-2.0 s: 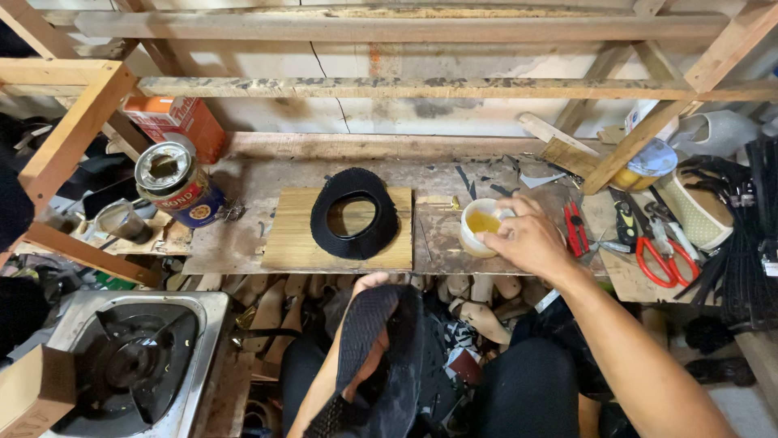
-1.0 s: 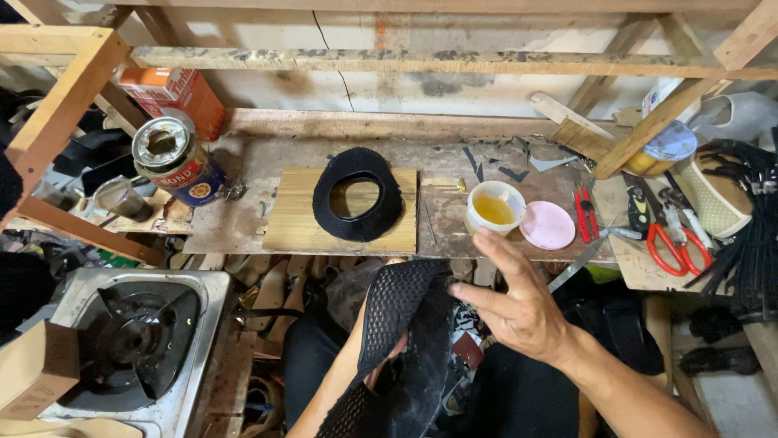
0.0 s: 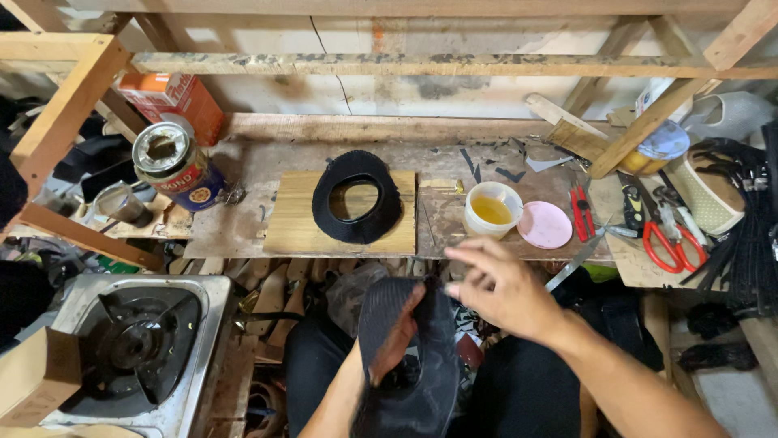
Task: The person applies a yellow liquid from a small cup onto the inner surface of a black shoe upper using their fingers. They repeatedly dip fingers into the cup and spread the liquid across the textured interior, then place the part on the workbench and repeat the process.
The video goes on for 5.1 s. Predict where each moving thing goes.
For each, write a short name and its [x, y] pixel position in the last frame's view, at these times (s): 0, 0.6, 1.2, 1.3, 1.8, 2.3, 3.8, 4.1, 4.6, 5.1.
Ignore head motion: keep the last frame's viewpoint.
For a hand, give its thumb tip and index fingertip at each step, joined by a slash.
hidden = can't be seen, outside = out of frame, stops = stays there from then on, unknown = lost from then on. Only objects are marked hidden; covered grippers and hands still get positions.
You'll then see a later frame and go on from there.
black mesh shoe upper: [407, 353] [390, 348] [412, 339] [407, 338] [415, 328] [409, 332] [414, 339] [394, 338] [392, 328] [400, 318]
left hand: [419, 282]/[420, 287] [391, 280]/[391, 266] [416, 265]/[420, 252] [412, 261]/[416, 249] [408, 255]/[415, 249] [415, 267]/[417, 258] [420, 270]/[427, 262] [425, 287]/[431, 300] [420, 283]/[436, 292] [428, 273]/[443, 272]
right hand: [458, 291]/[453, 256] [483, 228]/[495, 231] [470, 292]/[448, 276] [467, 297]/[448, 288] [452, 309]/[446, 267] [471, 236]/[484, 199] [452, 321]/[452, 262] [466, 268]/[463, 243] [480, 229]/[494, 216] [494, 263]/[493, 255]

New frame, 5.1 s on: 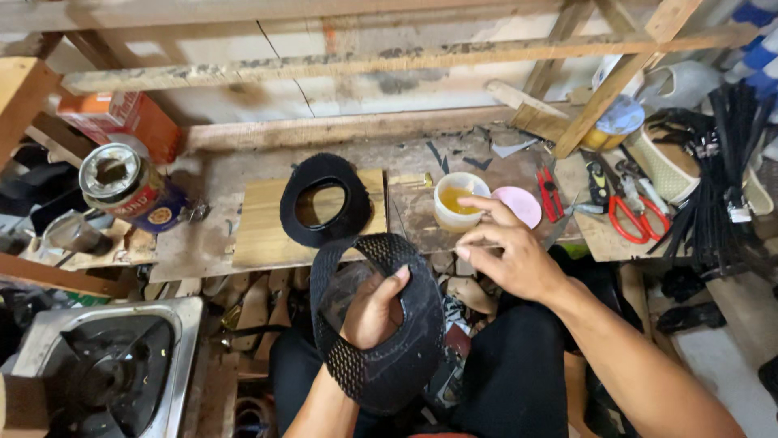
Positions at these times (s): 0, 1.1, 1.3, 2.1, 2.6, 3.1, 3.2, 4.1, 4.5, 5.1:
black mesh shoe upper: [377, 320] [379, 328] [389, 328] [367, 335] [390, 343] [375, 341] [377, 336] [352, 345] [357, 339] [364, 347]
left hand: [401, 272]/[416, 269] [394, 270]/[406, 271] [403, 294]/[419, 298] [397, 290]/[393, 316] [412, 314]/[419, 324] [403, 308]/[411, 322] [405, 298]/[392, 327] [385, 313]/[398, 333] [392, 309]/[407, 324] [402, 322]/[416, 333]
right hand: [465, 254]/[464, 246] [453, 307]/[437, 289] [444, 311]/[433, 271] [457, 265]/[454, 253] [464, 307]/[434, 296] [463, 308]/[443, 304] [464, 304]/[441, 301] [453, 230]/[462, 208] [461, 282]/[449, 269] [455, 311]/[430, 304]

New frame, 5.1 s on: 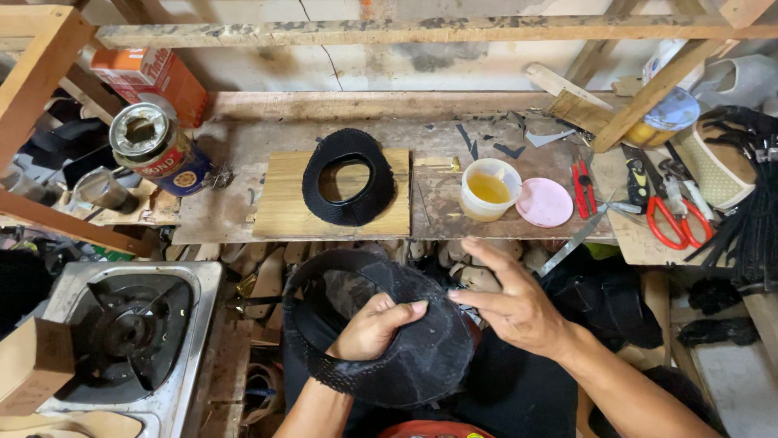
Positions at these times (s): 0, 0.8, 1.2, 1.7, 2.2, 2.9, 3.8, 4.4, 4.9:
black mesh shoe upper: [378, 327] [374, 327] [360, 328] [377, 329] [359, 348] [368, 339] [377, 329] [413, 343] [392, 322]
left hand: [419, 306]/[432, 319] [418, 299]/[433, 298] [404, 296]/[417, 293] [428, 304]/[442, 296] [410, 295]/[420, 296] [399, 285]/[417, 285] [392, 271]/[422, 270] [420, 281]/[429, 295] [382, 269]/[394, 267]
right hand: [474, 301]/[450, 291] [462, 217]/[475, 198] [481, 205]/[496, 202] [477, 283]/[451, 269] [481, 251]/[459, 235] [466, 266]/[452, 244] [460, 283]/[466, 230] [442, 285]/[449, 252] [478, 264]/[485, 231]

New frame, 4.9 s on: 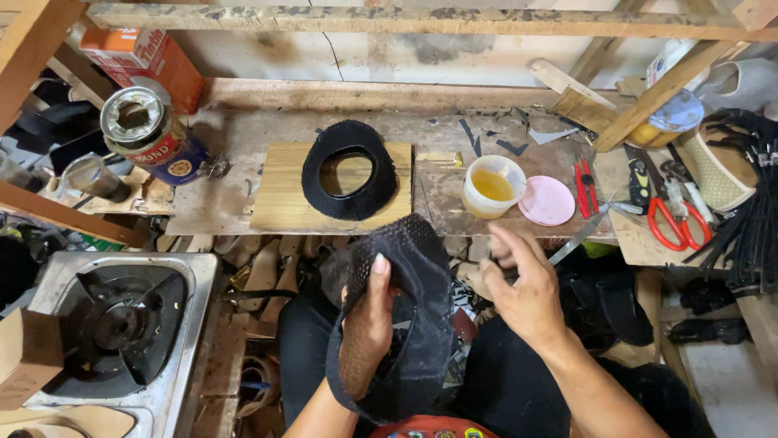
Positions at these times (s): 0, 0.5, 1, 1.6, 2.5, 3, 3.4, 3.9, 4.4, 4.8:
black mesh shoe upper: [393, 319] [390, 328] [394, 317] [401, 333] [402, 336] [395, 322] [399, 329] [403, 332] [401, 329] [408, 311]
left hand: [384, 265]/[395, 263] [398, 280]/[406, 267] [400, 270]/[414, 261] [412, 300]/[426, 282] [420, 300]/[440, 280] [398, 276]/[401, 270] [397, 284]/[406, 271] [419, 287]/[429, 275] [411, 282]/[419, 274] [411, 264]/[421, 260]
right hand: [481, 262]/[489, 228] [464, 240]/[469, 209] [474, 202]/[485, 173] [470, 274]/[457, 246] [476, 274]/[445, 252] [489, 216]/[496, 201] [461, 263]/[454, 239] [463, 280]/[438, 267] [469, 283]/[446, 270] [449, 298]/[443, 255]

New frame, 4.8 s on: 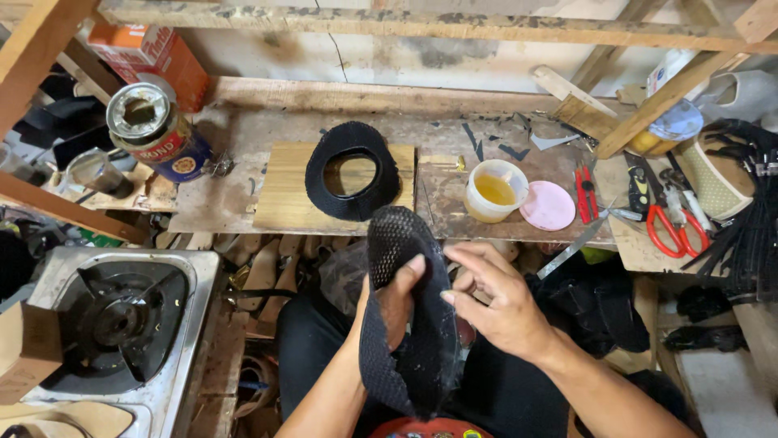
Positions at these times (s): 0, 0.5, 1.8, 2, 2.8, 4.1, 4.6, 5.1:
black mesh shoe upper: [410, 311] [406, 316] [420, 307] [404, 306] [386, 323] [374, 325] [373, 304] [374, 311]
left hand: [413, 265]/[423, 261] [418, 273]/[424, 272] [424, 263]/[433, 260] [445, 288]/[434, 299] [420, 286]/[432, 290] [430, 302]/[440, 302] [409, 292]/[421, 291] [420, 291]/[434, 285]
right hand: [451, 299]/[446, 257] [481, 214]/[493, 191] [459, 320]/[458, 272] [466, 291]/[463, 247] [480, 285]/[472, 267] [468, 299]/[465, 262] [484, 220]/[496, 206] [459, 330]/[435, 305]

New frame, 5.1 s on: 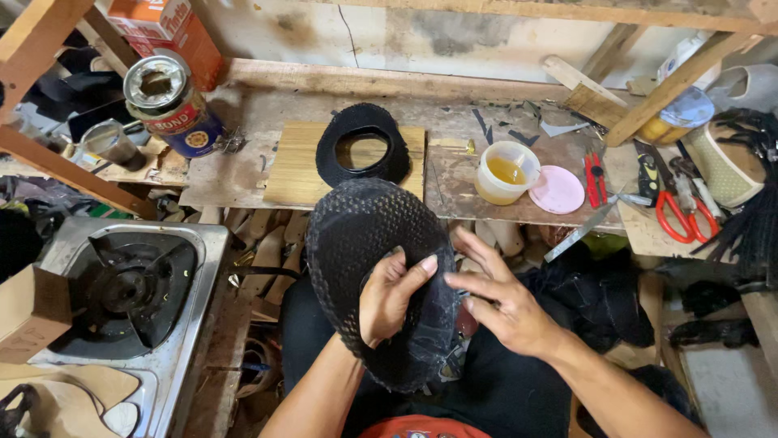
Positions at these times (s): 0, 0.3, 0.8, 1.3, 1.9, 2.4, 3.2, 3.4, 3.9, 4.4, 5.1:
black mesh shoe upper: [383, 282] [397, 278] [409, 256] [395, 272] [415, 294] [386, 281] [385, 282] [387, 294] [399, 290] [409, 315] [401, 298]
left hand: [429, 263]/[443, 258] [432, 251]/[442, 243] [429, 273]/[444, 269] [431, 262]/[448, 259] [434, 272]/[453, 273] [419, 258]/[430, 242] [431, 260]/[448, 252] [431, 268]/[447, 255] [435, 259]/[443, 239] [445, 281]/[451, 252] [434, 259]/[439, 242]
right hand: [467, 304]/[444, 277] [464, 306]/[471, 251] [470, 294]/[457, 275] [475, 303]/[452, 293] [480, 290]/[462, 286] [468, 316]/[450, 313] [475, 313]/[453, 317] [492, 298]/[474, 293] [473, 324]/[449, 328] [502, 286]/[488, 272] [499, 325]/[477, 312]

